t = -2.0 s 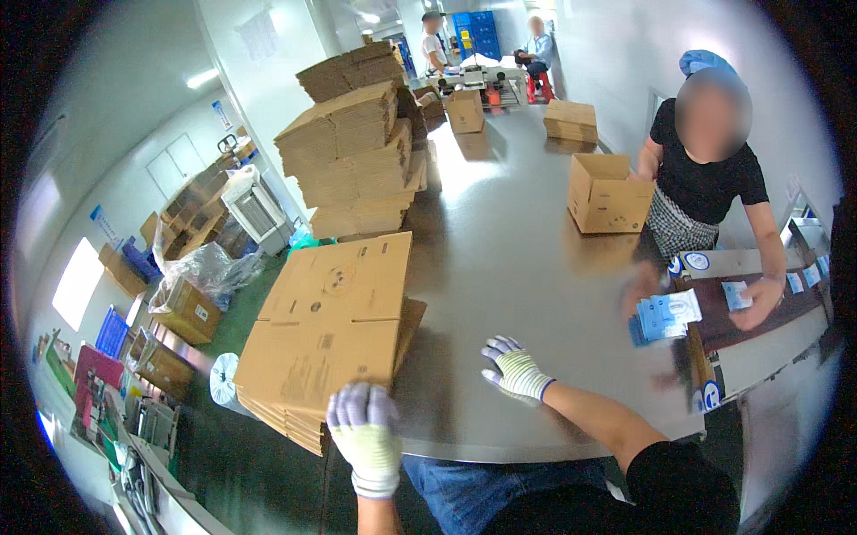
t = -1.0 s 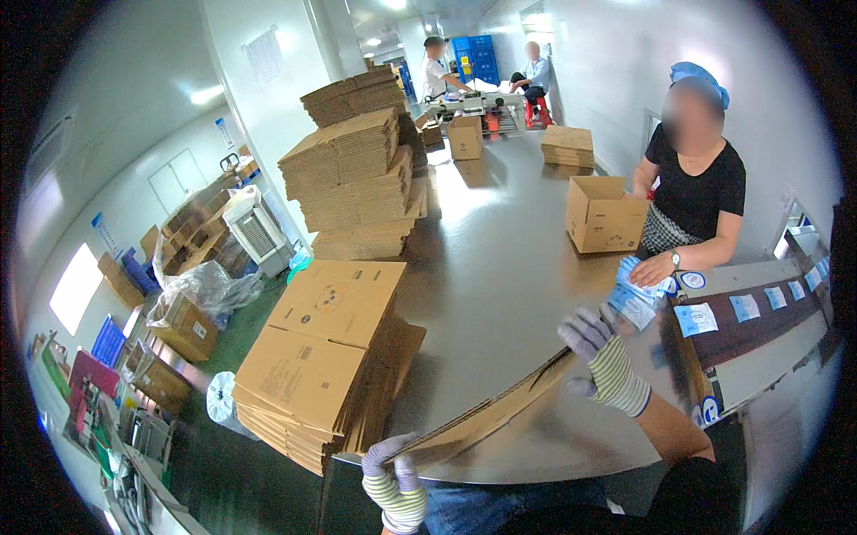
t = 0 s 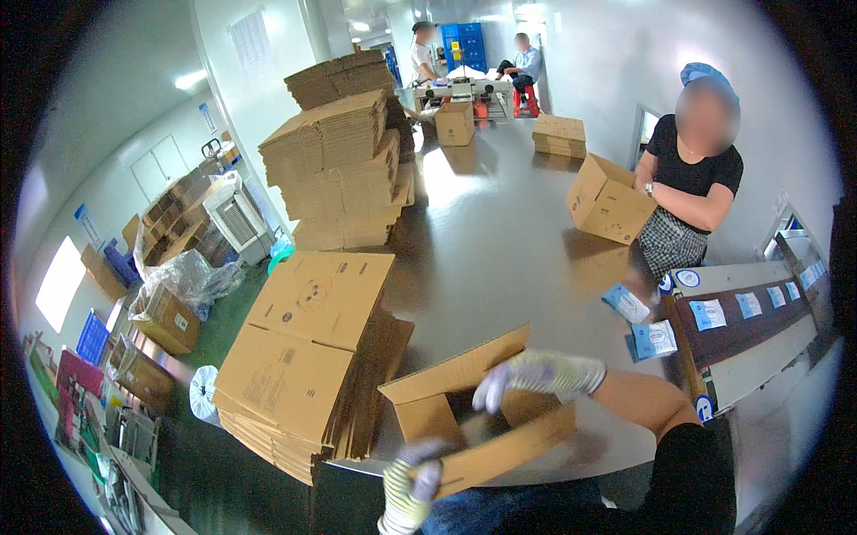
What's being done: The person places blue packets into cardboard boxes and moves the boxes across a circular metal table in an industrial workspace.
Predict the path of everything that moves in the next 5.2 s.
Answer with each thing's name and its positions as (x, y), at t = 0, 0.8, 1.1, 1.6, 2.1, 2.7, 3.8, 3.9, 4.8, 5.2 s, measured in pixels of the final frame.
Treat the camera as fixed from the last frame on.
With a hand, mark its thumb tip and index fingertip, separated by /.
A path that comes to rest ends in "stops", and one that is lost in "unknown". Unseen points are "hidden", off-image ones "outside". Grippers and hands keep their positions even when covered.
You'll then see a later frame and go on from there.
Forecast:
brown cardboard box: (479, 415) (468, 403) (498, 391) (469, 419) (470, 401) (469, 397) stops
left hand: (438, 471)/(442, 455) (447, 418)/(443, 401) (465, 450)/(461, 431) (398, 479)/(367, 456) (460, 478)/(429, 466) (440, 472)/(431, 462) (442, 472)/(432, 460) (443, 472)/(433, 460) (444, 471)/(434, 465) (451, 469)/(442, 471)
right hand: (507, 411)/(496, 422) (573, 367)/(573, 332) (556, 377)/(576, 343) (480, 479)/(498, 442) (504, 396)/(497, 390) (495, 389)/(490, 388) (498, 389)/(491, 390) (497, 389)/(491, 389) (500, 387)/(492, 388) (494, 386)/(483, 376)

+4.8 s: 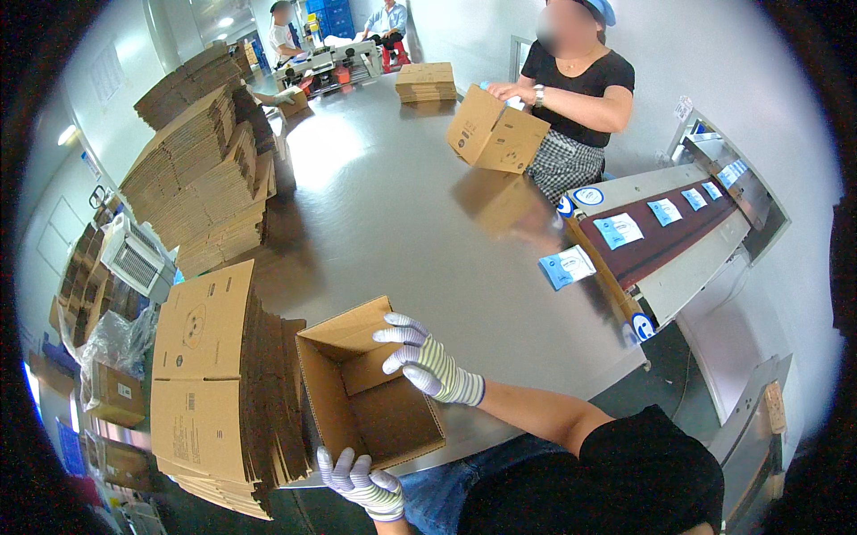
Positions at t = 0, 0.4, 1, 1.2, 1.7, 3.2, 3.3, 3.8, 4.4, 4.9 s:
brown cardboard box: (370, 388) (368, 386) (370, 387) (373, 384) (376, 386) (389, 380) (399, 382) (413, 396) (394, 372) (380, 370)
bunch of blue and white packets: (566, 266) (566, 266) (566, 266) (566, 266) (566, 266) (505, 347) (517, 314) (422, 433) (425, 401) (431, 393)
left hand: (375, 470)/(366, 465) (382, 466)/(376, 469) (370, 466)/(368, 468) (374, 463)/(369, 476) (378, 464)/(372, 479) (413, 460)/(400, 464) (441, 462)/(414, 469) (490, 488)/(484, 479) (439, 465)/(432, 456) (442, 454)/(428, 446)
right hand: (400, 368)/(394, 370) (393, 368)/(380, 360) (460, 384)/(457, 369) (473, 368)/(469, 352) (557, 239)/(561, 231) (500, 372)/(493, 345) (514, 357)/(502, 323) (448, 448)/(431, 438) (525, 334)/(512, 298) (567, 231)/(568, 216)

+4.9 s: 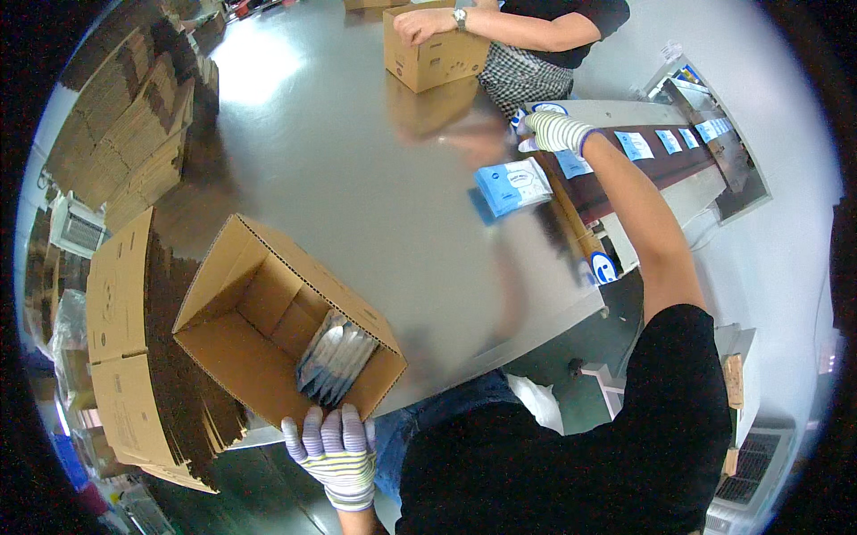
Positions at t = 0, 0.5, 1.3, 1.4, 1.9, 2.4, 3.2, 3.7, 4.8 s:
brown cardboard box: (288, 321) (294, 319) (304, 320) (306, 331) (292, 319) (290, 320) (290, 318) (286, 319) (295, 325)
bunch of blue and white packets: (335, 358) (337, 358) (302, 409) (301, 419) (310, 386) (327, 371) (339, 363) (322, 367) (302, 409)
bunch of blue and white packets: (513, 186) (527, 201) (264, 363) (276, 364) (298, 335) (302, 330) (305, 329) (302, 331) (295, 361)
bunch of blue and white packets: hidden hidden (500, 200) (500, 200) (500, 200) (500, 200) (522, 181) (485, 248) (260, 332)
left hand: (367, 418)/(348, 410) (369, 418)/(353, 407) (385, 424)/(375, 405) (393, 430)/(385, 415) (380, 414)/(364, 408) (375, 414)/(354, 405) (371, 410)/(354, 405) (369, 410)/(352, 404) (381, 419)/(368, 411)
right hand: (522, 149)/(525, 132) (530, 200)/(535, 195) (294, 346)/(250, 306) (294, 336)/(256, 313) (425, 203)/(410, 136) (598, 147)/(600, 137) (542, 159)/(522, 144) (506, 251)/(499, 215) (288, 316)/(244, 282)

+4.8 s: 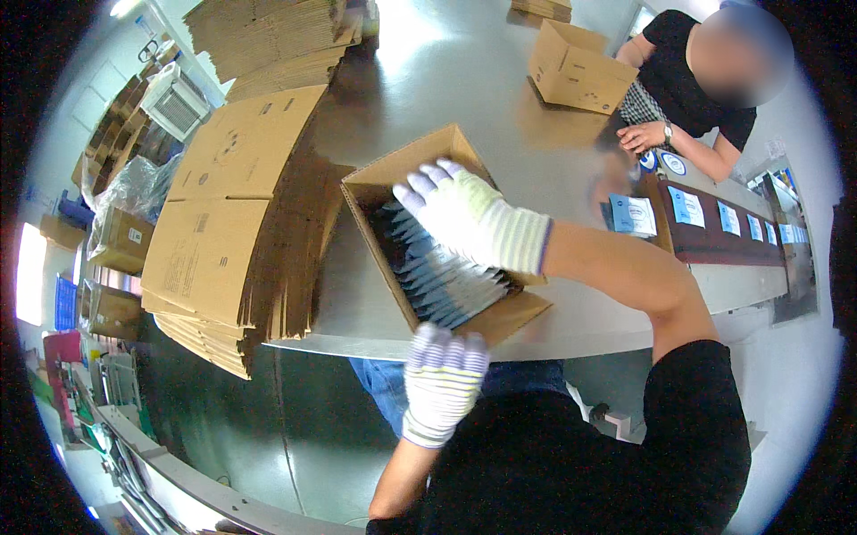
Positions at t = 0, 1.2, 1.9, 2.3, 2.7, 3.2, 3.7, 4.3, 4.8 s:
brown cardboard box: (442, 241) outside stops
brown cardboard box: (221, 199) (219, 192) (233, 197) (465, 247) (433, 268) (478, 284) (442, 276) (451, 265) (426, 262)
left hand: (480, 356)/(477, 343) (265, 312)/(237, 279) (278, 314)/(271, 286) (296, 399)/(261, 367) (317, 349)/(299, 328) (390, 333)/(389, 331) (452, 306)/(457, 284) (409, 337)/(406, 323) (397, 354)/(386, 345)
right hand: (433, 232)/(407, 185) (460, 257)/(458, 234) (475, 272)/(472, 248) (580, 155)/(648, 89) (574, 222)/(578, 205) (508, 289)/(490, 289) (537, 277)/(538, 219) (452, 299)/(481, 262) (468, 259)/(481, 254)

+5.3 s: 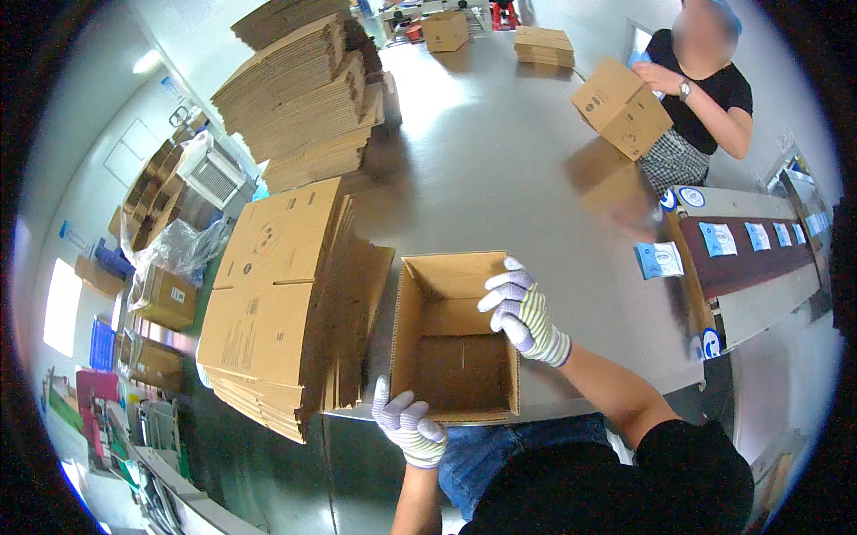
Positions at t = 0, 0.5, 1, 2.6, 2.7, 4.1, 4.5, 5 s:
brown cardboard box: (455, 338) (453, 336) (455, 341) (447, 338) (450, 338) (461, 334) (460, 329) (465, 324)
left hand: (425, 418)/(423, 410) (427, 417)/(424, 408) (423, 422)/(422, 411) (422, 422)/(419, 407) (421, 422)/(419, 408) (442, 418)/(415, 405) (455, 410)/(424, 412) (452, 410)/(431, 413)
right hand: (496, 317)/(505, 329) (495, 314)/(500, 327) (493, 319)/(499, 325) (487, 312)/(494, 324) (488, 313)/(494, 325) (477, 315)/(478, 311) (571, 286)/(572, 261) (666, 232)/(663, 220)

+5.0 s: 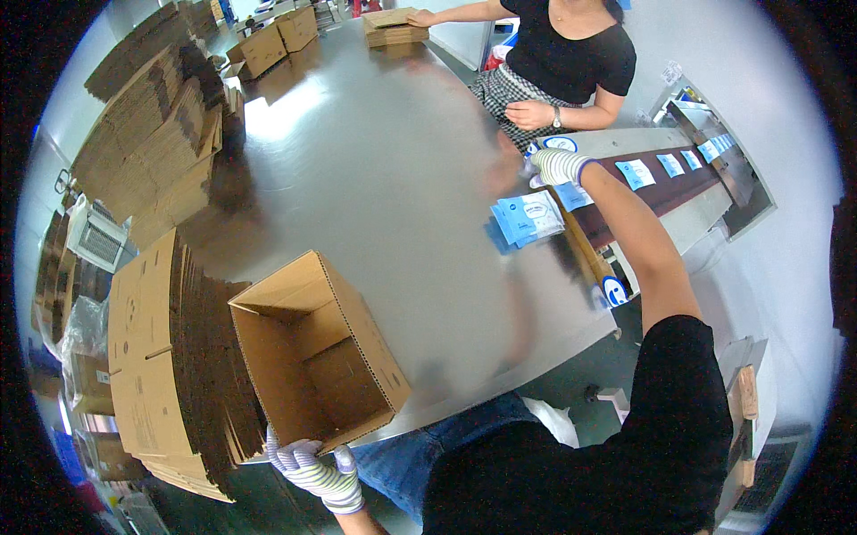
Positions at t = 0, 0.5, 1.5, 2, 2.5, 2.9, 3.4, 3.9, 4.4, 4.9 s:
brown cardboard box: (317, 352) (318, 351) (340, 342) (327, 356) (306, 353) (305, 345) (301, 348) (308, 346) (318, 349) (308, 346)
bunch of blue and white packets: (528, 218) (522, 245) (319, 425) (337, 432) (344, 395) (350, 384) (348, 383) (341, 385) (329, 413) (327, 417)
bunch of blue and white packets: hidden hidden (525, 224) (525, 224) (525, 224) (525, 224) (523, 217) (488, 312) (287, 358) (306, 364)
left hand: (333, 442)/(317, 450) (340, 439)/(318, 449) (402, 441)/(380, 448) (393, 456)/(385, 453) (368, 440)/(347, 444) (357, 436)/(334, 436) (350, 440)/(334, 437) (365, 437)/(343, 434) (383, 442)/(365, 438) (382, 439)/(364, 440)
right hand: (534, 187)/(528, 176) (529, 244)/(526, 229) (376, 383)/(350, 358) (397, 442)/(367, 427) (466, 323)/(450, 291) (568, 173)/(571, 161) (536, 207)/(527, 193) (511, 328)/(498, 286) (314, 367)/(281, 324) (358, 393)/(312, 353)

